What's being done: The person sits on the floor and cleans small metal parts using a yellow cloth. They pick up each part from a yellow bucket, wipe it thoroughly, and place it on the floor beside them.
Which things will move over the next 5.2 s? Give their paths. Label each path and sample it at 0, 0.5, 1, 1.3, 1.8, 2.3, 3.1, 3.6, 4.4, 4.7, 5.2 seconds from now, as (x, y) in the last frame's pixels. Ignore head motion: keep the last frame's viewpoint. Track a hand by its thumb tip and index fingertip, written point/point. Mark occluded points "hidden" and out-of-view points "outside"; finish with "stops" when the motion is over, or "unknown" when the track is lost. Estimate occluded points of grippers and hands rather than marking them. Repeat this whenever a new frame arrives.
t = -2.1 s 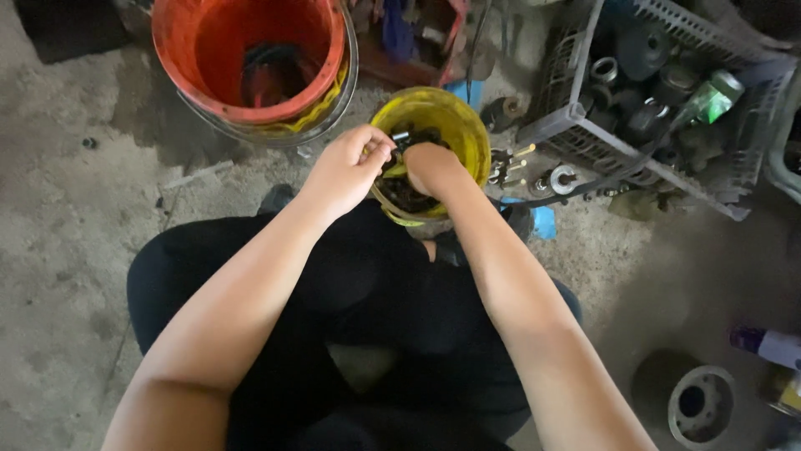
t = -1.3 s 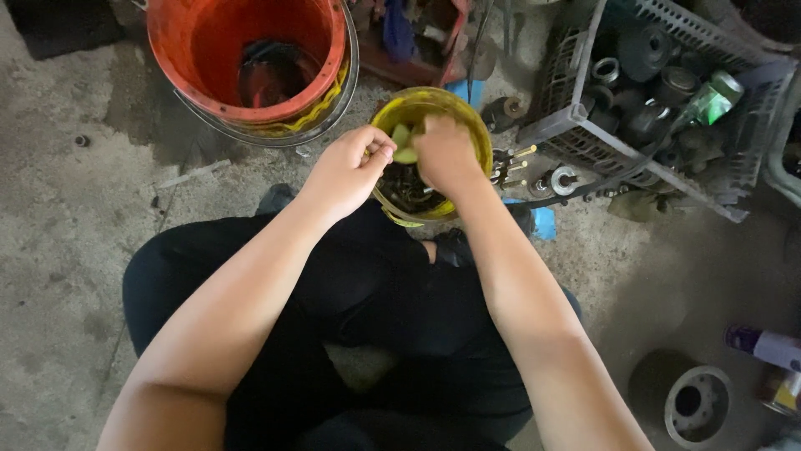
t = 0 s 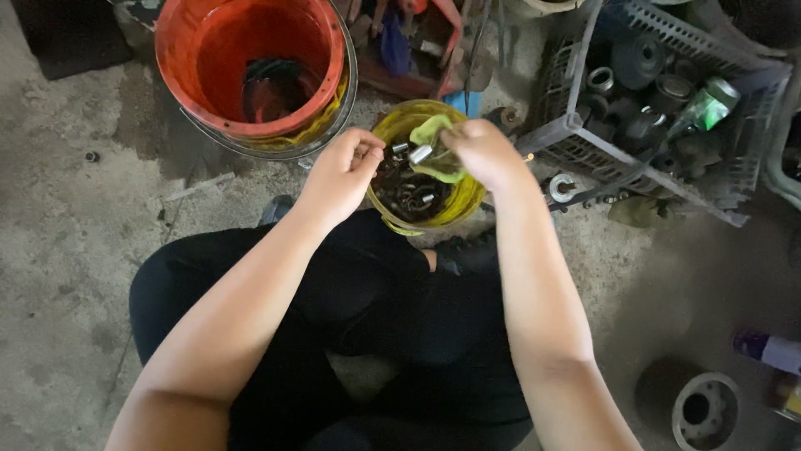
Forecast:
yellow cloth: (438, 148) (438, 156) (421, 127) (402, 134) (376, 137) (373, 153) (399, 145) (394, 137) (394, 159) (394, 154) (388, 141)
silver metal sleeve: (421, 154) (426, 139) (434, 100) (406, 124) (386, 134) (373, 139) (399, 142) (399, 139) (391, 160) (394, 154) (384, 141)
left hand: (381, 152)/(381, 149) (396, 172)/(413, 156) (367, 138)/(384, 121) (350, 132)/(371, 113) (362, 149)/(363, 136) (351, 136)/(361, 143) (379, 158)/(378, 153) (361, 145)/(363, 128) (376, 167)/(377, 140) (374, 161)/(376, 138) (370, 152)/(365, 124)
right hand: (439, 136)/(433, 139) (468, 115)/(440, 115) (498, 93)/(439, 77) (471, 103)/(417, 99) (422, 141)/(406, 133) (408, 158)/(397, 148) (410, 151)/(417, 140) (414, 154)/(419, 142) (411, 165)/(409, 154) (414, 162)/(422, 157) (421, 159)/(420, 147)

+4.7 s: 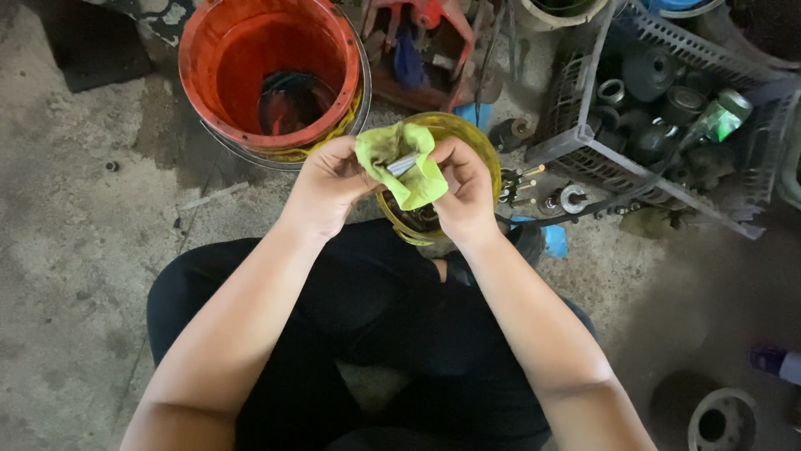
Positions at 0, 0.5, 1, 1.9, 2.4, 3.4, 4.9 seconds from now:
left hand: (381, 171)/(384, 149) (378, 162)/(374, 135) (374, 161)/(373, 128) (391, 177)/(389, 147) (371, 165)/(368, 132) (383, 185)/(381, 154) (378, 180)/(371, 150)
right hand: (422, 172)/(429, 167) (429, 170)/(428, 157) (431, 167)/(425, 139) (430, 177)/(430, 171) stops

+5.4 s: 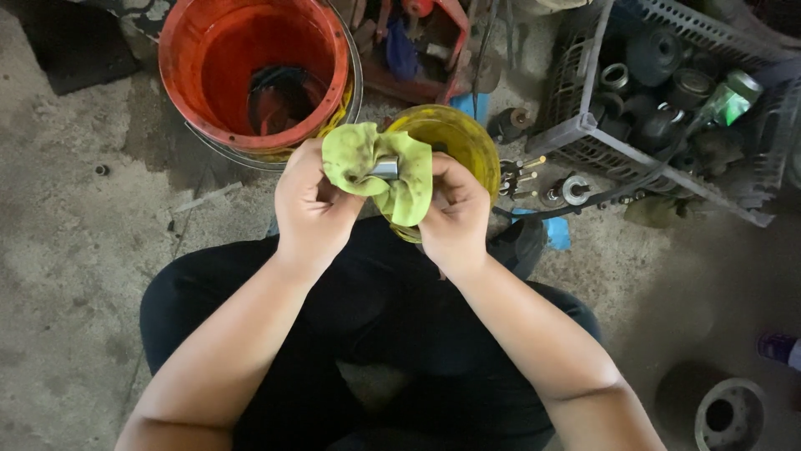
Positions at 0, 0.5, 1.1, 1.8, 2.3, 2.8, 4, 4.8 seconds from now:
yellow cloth: (380, 170) (386, 170) (396, 171) (391, 176) (402, 175) (392, 173) (384, 152) (376, 150)
silver metal sleeve: (384, 168) (386, 172) (386, 184) (395, 185) (392, 181) hidden (392, 166) (395, 164)
left hand: (370, 181)/(359, 153) (373, 181)/(367, 143) (372, 188)/(360, 153) (380, 192)/(372, 165) (380, 188)/(372, 149) (381, 177)/(395, 160) (376, 178)/(372, 153) (378, 172)/(377, 148)
right hand: (405, 188)/(411, 164) (411, 185)/(419, 162) (435, 185)/(428, 155) (420, 189)/(424, 165) (440, 185)/(429, 160) (409, 187)/(418, 176) (408, 177)/(414, 143) (410, 175)/(417, 158)

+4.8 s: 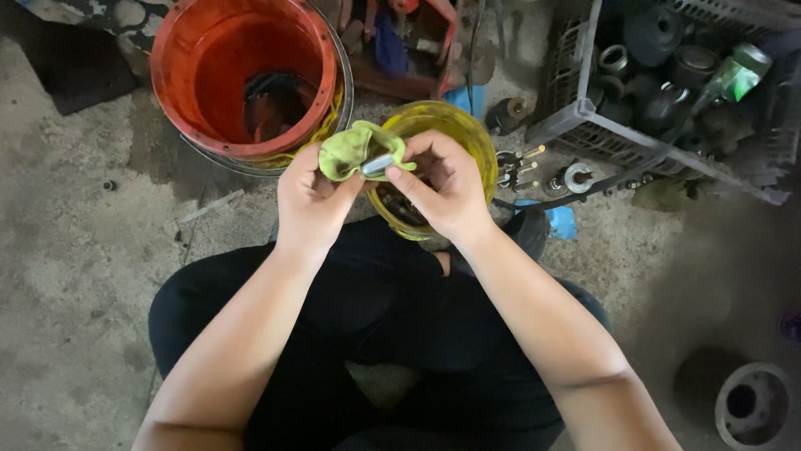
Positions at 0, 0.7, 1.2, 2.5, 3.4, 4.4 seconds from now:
yellow cloth: (358, 152) (348, 150) (335, 148) (371, 156) stops
silver metal sleeve: (378, 164) (394, 169) (558, 137) (598, 170) (591, 170) (590, 170)
left hand: (362, 173)/(359, 149) (350, 165)/(348, 140) (339, 154)/(334, 133) (375, 161)/(374, 143) (375, 164)/(373, 147) (376, 165)/(375, 150)
right hand: (394, 174)/(400, 156) (384, 193)/(385, 161) (545, 160)/(558, 126) (600, 178)/(612, 158) (592, 178)/(602, 159) (593, 179)/(602, 161)

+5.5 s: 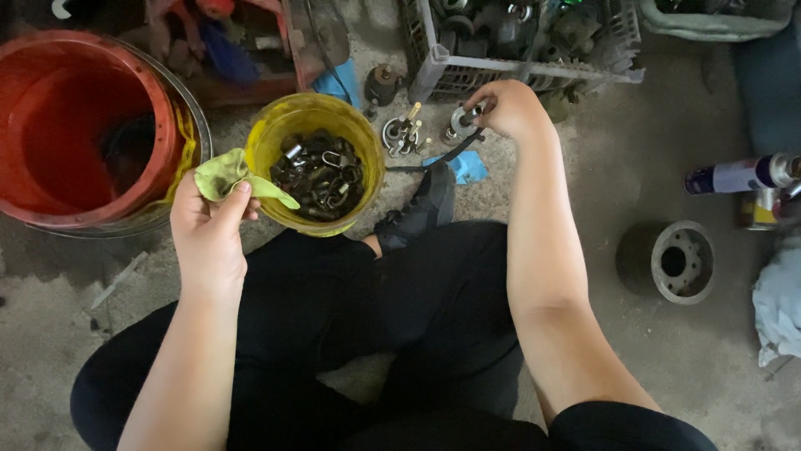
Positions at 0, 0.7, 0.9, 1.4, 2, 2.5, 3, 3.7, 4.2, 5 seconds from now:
yellow cloth: (234, 178) (234, 178) (235, 178) (237, 179) (260, 187) (281, 197) (276, 183) (272, 186) (279, 198) (307, 193)
left hand: (243, 181)/(236, 168) (245, 182)/(240, 171) (244, 182)/(238, 171) (246, 182)/(240, 167) (234, 181)/(248, 166) (255, 210)/(252, 165) (240, 178)/(240, 160) (229, 184)/(224, 162) (257, 192)/(259, 175) (235, 182)/(231, 172)
right hand: (476, 125)/(470, 106) (475, 125)/(469, 104) (476, 126)/(469, 100) (488, 99)/(489, 86) (276, 193)/(276, 162) (303, 183)/(297, 168) (309, 190)/(315, 173) (331, 180)/(309, 158) (307, 219)/(297, 198) (336, 194)/(336, 191)

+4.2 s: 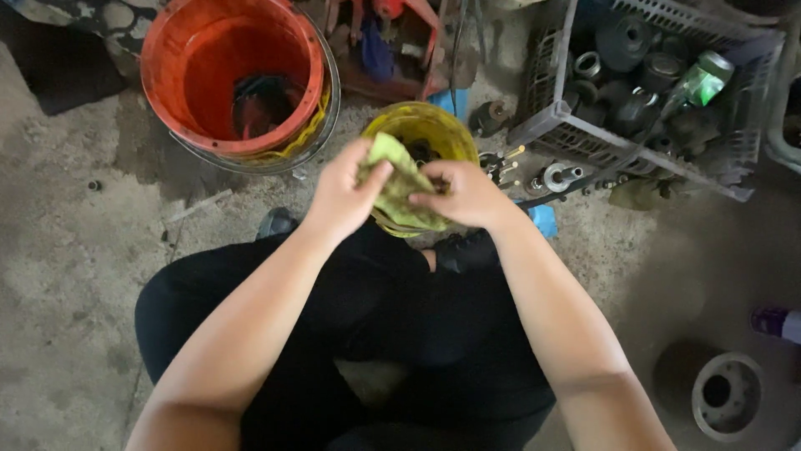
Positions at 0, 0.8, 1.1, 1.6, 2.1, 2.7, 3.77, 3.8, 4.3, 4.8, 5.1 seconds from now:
yellow cloth: (400, 183) (408, 188) (403, 177) (399, 196) (410, 188) (411, 181) (413, 166) (413, 168) (425, 175) (411, 171) (412, 180)
dark blocky metal part: hidden hidden hidden (403, 215) (414, 208) (408, 193) (386, 171) (386, 172) (408, 166) (410, 165) (402, 171)
left hand: (390, 171)/(396, 158) (372, 157)/(371, 148) (365, 154)/(370, 150) (384, 185)/(397, 173) (388, 195)/(400, 165) (386, 181)/(386, 166) (380, 177)/(369, 144) (379, 177)/(369, 145) (374, 160)/(392, 164) (354, 154)/(352, 159) (377, 178)/(386, 161)
right hand: (414, 209)/(411, 188) (434, 197)/(433, 194) (417, 193)/(422, 188) (439, 179)/(412, 171) (431, 184)/(426, 166) (427, 187)/(419, 159) (415, 188)/(414, 152) (414, 188)/(413, 153) (423, 188)/(423, 154) (430, 190)/(428, 150) (430, 197)/(412, 162)

